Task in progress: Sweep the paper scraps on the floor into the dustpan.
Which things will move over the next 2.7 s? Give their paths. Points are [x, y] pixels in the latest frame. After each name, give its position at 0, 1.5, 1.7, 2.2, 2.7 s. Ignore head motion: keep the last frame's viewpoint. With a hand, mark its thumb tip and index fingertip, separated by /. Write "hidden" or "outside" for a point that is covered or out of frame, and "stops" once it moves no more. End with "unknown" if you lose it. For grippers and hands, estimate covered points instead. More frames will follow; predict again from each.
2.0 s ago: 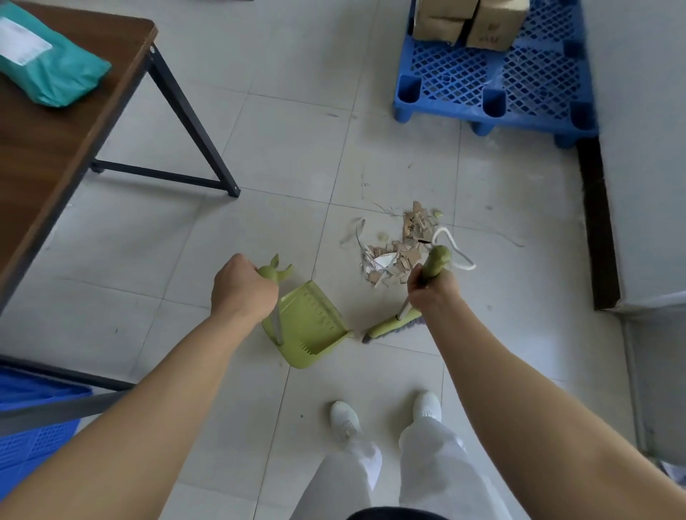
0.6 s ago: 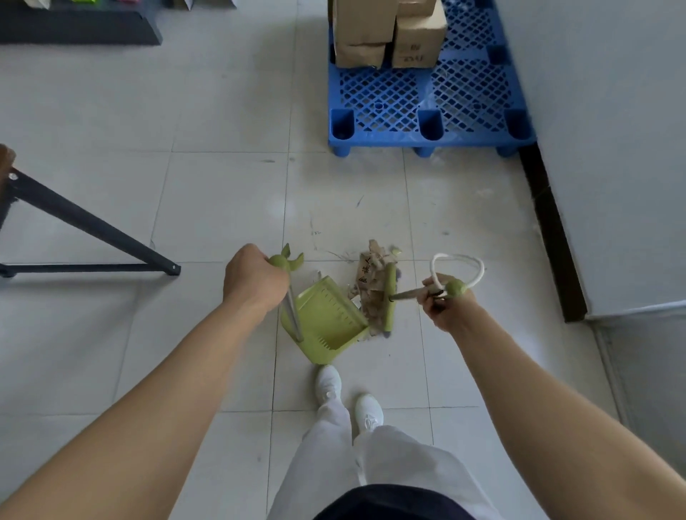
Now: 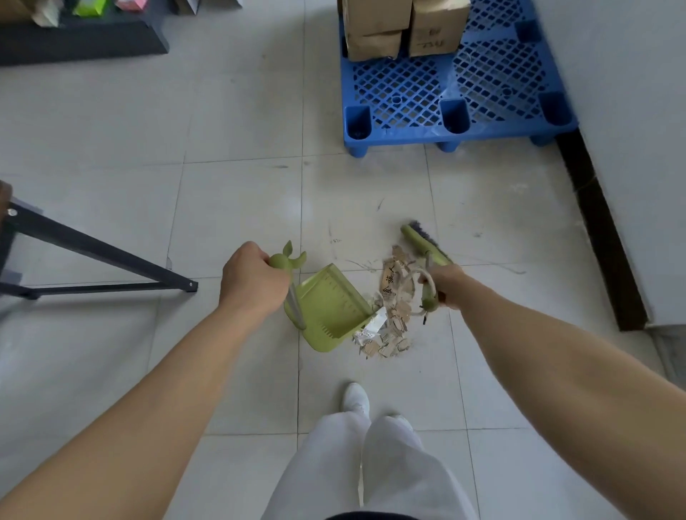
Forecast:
green long-handled dustpan: [328, 309] [318, 480] [310, 491] outside outside
green broom with white loop: [430, 263] [434, 368] [449, 362] [416, 441] [404, 441]
left hand: [271, 272]/[273, 268] [220, 441]/[215, 442] [212, 454]/[209, 467] [193, 500]/[186, 496] [187, 519]/[180, 512]
right hand: [420, 280]/[421, 278] [487, 405]/[482, 406] [470, 397]/[470, 399] [427, 489]/[433, 483] [403, 475]/[409, 480]

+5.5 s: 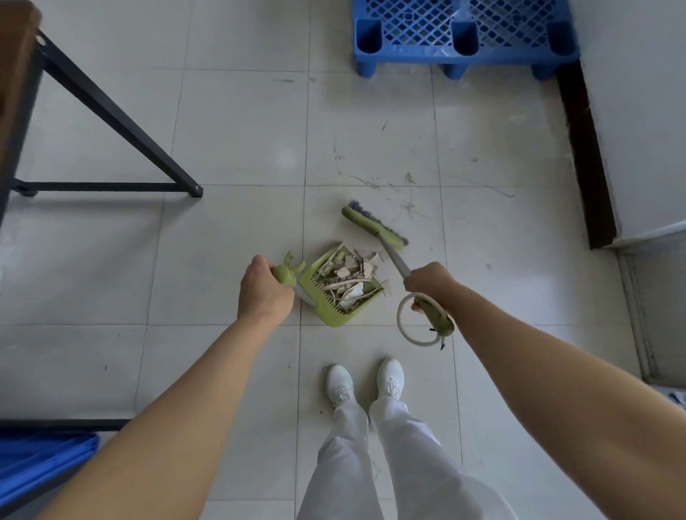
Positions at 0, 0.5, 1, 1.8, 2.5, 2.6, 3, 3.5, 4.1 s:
green long-handled dustpan: [334, 292] [336, 298] [339, 311] [342, 359] [369, 361] [368, 361] [364, 364] [365, 373] [363, 390]
green broom with white loop: [397, 259] [416, 285] [381, 306] [421, 321] [430, 348] [432, 352] [429, 318] [440, 334] [425, 354]
pile of paper scraps: [347, 279] [347, 286] [346, 298] [346, 346] [375, 349] [374, 348] [371, 351] [371, 360] [366, 377]
left hand: [277, 286]/[273, 273] [277, 292]/[273, 281] [290, 292]/[283, 278] [281, 346]/[274, 339] [311, 352]/[300, 338] [309, 352]/[295, 339] [303, 365]/[290, 353] [302, 373]/[286, 362] [300, 394]/[281, 381]
right hand: [402, 292]/[407, 299] [442, 326]/[438, 330] [394, 335]/[397, 327] [456, 343]/[457, 345] unknown

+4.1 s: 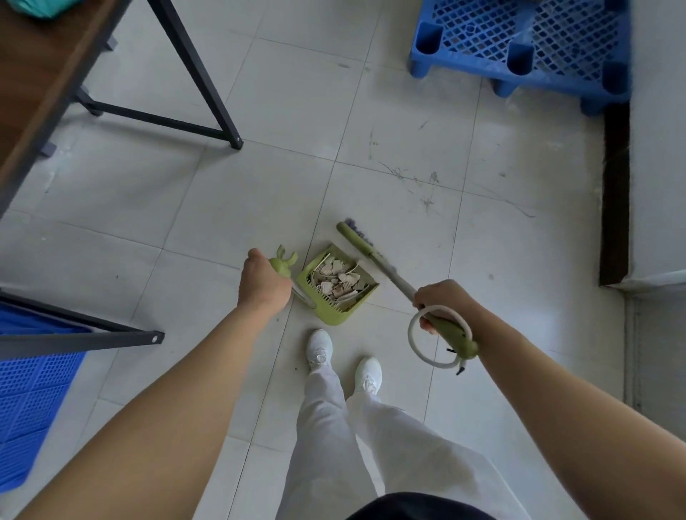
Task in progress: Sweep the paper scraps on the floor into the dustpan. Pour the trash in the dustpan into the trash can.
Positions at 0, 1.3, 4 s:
green long-handled dustpan: [332, 292] [263, 343] [551, 353]
green broom with white loop: [396, 279] [325, 345] outside
pile of paper scraps: [338, 281] [268, 332] [574, 351]
left hand: [277, 275]/[265, 263] [211, 327]/[205, 311] [550, 262]/[533, 249]
right hand: [417, 311]/[422, 312] [338, 367]/[343, 366] [680, 461]/outside

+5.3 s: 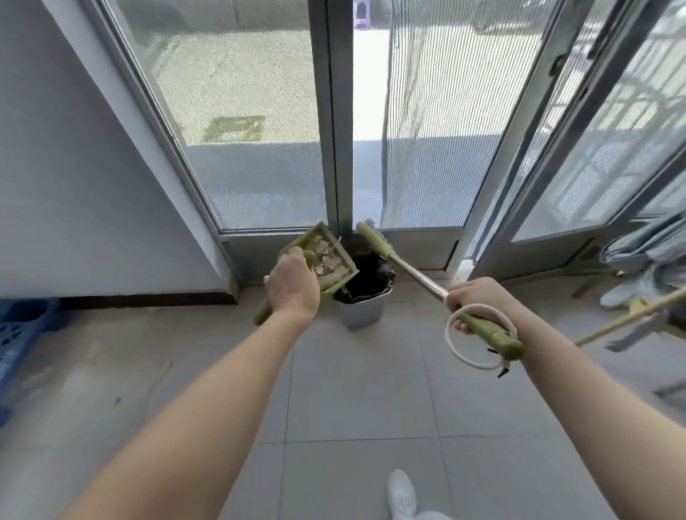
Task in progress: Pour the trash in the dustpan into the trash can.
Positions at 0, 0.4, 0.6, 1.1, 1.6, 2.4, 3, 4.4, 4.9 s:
green long-handled dustpan: [320, 261] [329, 247] [329, 247] [330, 255] [338, 255] [351, 252] [343, 243] [354, 251] [344, 244]
green broom with white loop: hidden [432, 272] [426, 279] [430, 290] [420, 308] [423, 310] [413, 295] [418, 298] [414, 289]
pile of paper scraps: [327, 259] [338, 246] [339, 246] [339, 253] [348, 254] [368, 262] [362, 258] [377, 274] [377, 278]
left hand: [310, 264]/[301, 261] [342, 267]/[337, 262] [344, 268]/[340, 263] [345, 286]/[341, 279] [342, 276]/[339, 271] [347, 307]/[345, 309] [340, 296]/[337, 301] [342, 305]/[349, 299] [332, 299]/[336, 299]

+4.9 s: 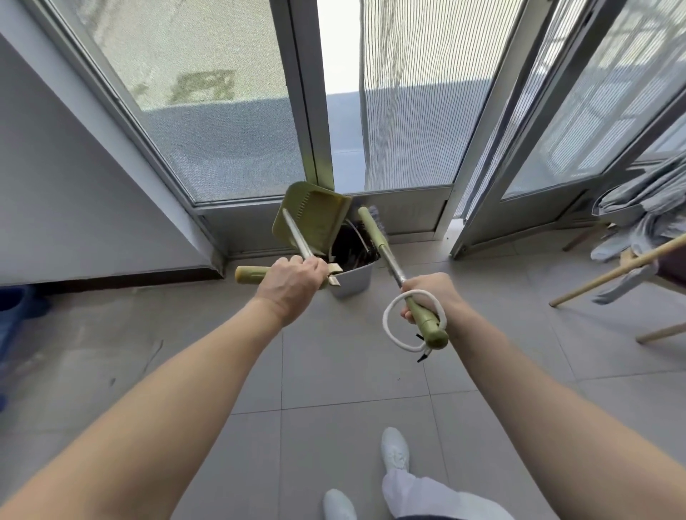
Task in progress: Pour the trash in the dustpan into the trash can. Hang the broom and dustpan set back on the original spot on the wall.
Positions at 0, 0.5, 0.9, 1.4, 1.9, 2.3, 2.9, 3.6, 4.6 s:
green long-handled dustpan: [312, 218] [317, 220] [307, 221] [248, 280] [266, 403] [353, 412] [462, 389] [488, 351] [491, 374]
green broom with white loop: [392, 264] [382, 267] [377, 273] [359, 277] [330, 357] [382, 381] [517, 357] [550, 340] [549, 360]
left hand: [302, 280]/[307, 279] [306, 276]/[307, 281] [289, 257]/[302, 254] [210, 255]/[207, 250] [230, 340]/[230, 338] [347, 341]/[351, 339] [487, 322]/[486, 323] [552, 317]/[548, 318] [562, 328]/[571, 331]
right hand: [401, 289]/[403, 291] [394, 290]/[394, 292] [394, 291]/[382, 286] [365, 299]/[356, 290] [325, 318]/[315, 327] [387, 344]/[374, 344] [527, 314]/[523, 320] [595, 317]/[594, 315] [563, 371]/[562, 370]

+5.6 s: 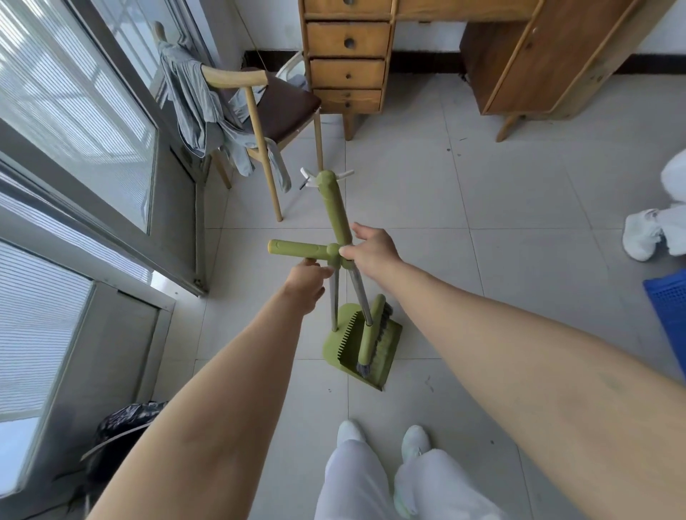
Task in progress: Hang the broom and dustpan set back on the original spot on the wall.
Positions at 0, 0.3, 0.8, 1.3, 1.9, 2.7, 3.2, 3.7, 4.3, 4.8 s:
green long-handled dustpan: [356, 345] [356, 336] [367, 297] [437, 222] [556, 101] [605, 1] outside outside outside outside
green broom with white loop: [358, 287] [364, 278] [406, 210] [498, 106] outside outside outside outside outside outside
left hand: [333, 270]/[321, 259] [345, 252]/[344, 247] [397, 166]/[395, 162] [499, 23]/[507, 26] outside outside outside outside outside outside
right hand: [343, 248]/[351, 223] [349, 233]/[346, 225] [415, 139]/[411, 139] outside outside outside outside outside outside outside

